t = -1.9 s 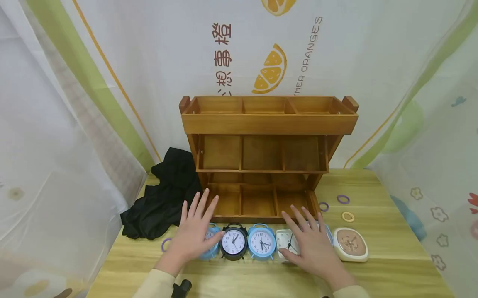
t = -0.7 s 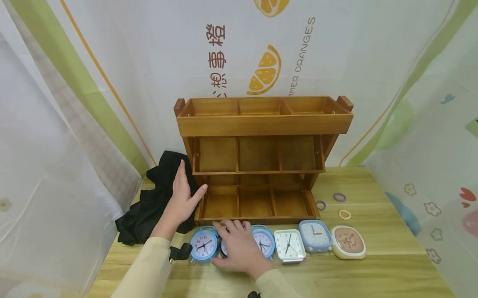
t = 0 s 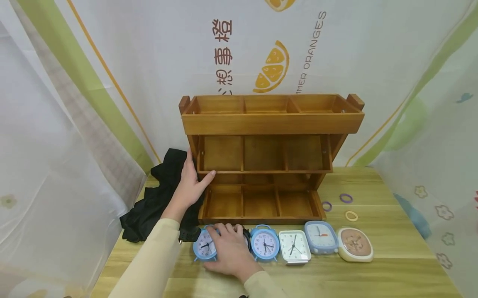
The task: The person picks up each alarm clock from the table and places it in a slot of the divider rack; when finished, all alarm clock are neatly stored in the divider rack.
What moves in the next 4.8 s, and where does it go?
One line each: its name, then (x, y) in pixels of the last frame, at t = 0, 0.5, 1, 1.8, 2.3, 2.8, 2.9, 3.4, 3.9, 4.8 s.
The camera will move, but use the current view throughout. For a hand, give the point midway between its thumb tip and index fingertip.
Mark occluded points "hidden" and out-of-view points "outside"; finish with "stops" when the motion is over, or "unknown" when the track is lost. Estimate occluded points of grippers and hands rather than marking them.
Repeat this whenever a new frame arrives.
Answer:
round blue alarm clock: (207, 246) (206, 245) (207, 245) (205, 238) (213, 226) (220, 213) (221, 212) (224, 204) (224, 199) (226, 203)
right hand: (202, 246) (202, 246) (202, 247) (201, 239) (209, 228) (217, 215) (217, 212) (220, 204) stops

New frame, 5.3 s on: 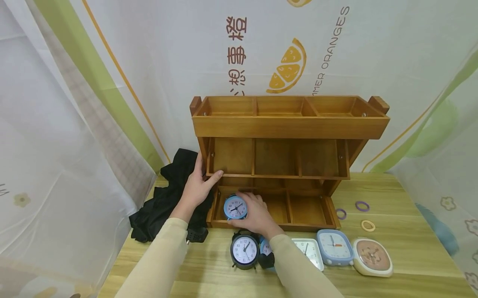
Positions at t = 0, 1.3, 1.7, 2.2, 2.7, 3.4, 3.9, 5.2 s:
round black alarm clock: (244, 250) (244, 249) (244, 250) (244, 250) (243, 248) (245, 246) (253, 236) (271, 212)
right hand: (232, 208) (237, 247) (240, 253) (240, 252) (238, 250) (241, 248) (248, 238) (269, 214)

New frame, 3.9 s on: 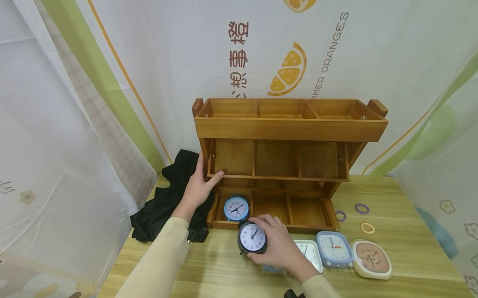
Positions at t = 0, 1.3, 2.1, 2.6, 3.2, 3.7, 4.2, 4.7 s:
round black alarm clock: (252, 237) (271, 213) (273, 206) (272, 207) (272, 208) (271, 210) stops
right hand: (248, 239) (269, 215) (270, 208) (270, 209) (270, 209) (269, 210) (269, 211) (268, 216)

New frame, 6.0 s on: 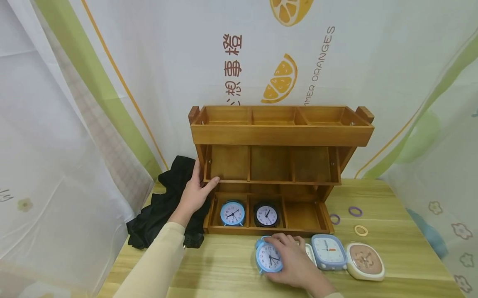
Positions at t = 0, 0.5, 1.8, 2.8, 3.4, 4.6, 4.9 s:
round blue alarm clock: (270, 257) (270, 257) (272, 252) (289, 230) (299, 217) (302, 214) (302, 214)
right hand: (264, 259) (265, 259) (267, 253) (284, 231) (296, 218) (300, 214) (300, 214)

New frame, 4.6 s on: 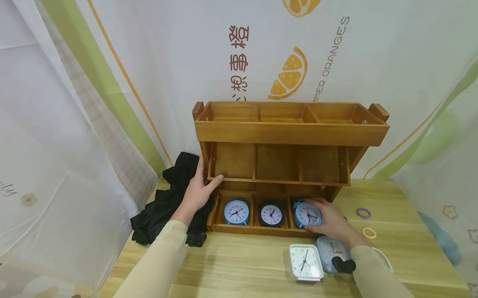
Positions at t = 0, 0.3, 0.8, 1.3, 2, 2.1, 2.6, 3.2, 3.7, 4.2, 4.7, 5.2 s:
square white alarm clock: (305, 261) (305, 261) (305, 261) (305, 261) (305, 261) (305, 261) (305, 262) (303, 263) (295, 243) (285, 214) (262, 185) (243, 166)
right hand: (306, 215) (306, 215) (306, 215) (305, 222) (297, 265) (298, 264) (298, 265) (297, 265) (290, 246) (279, 217) (257, 187) (237, 166)

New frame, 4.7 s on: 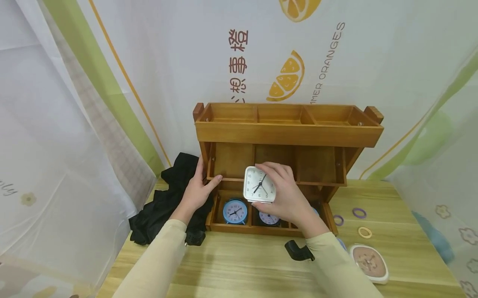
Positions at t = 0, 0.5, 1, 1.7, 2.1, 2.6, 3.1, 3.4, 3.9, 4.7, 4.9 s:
square white alarm clock: (260, 185) (242, 166) (235, 162) stops
right hand: (255, 187) (236, 167) (231, 162) (230, 164) (230, 167) (237, 178) (256, 192) (270, 209) (302, 234) (323, 252) (322, 253)

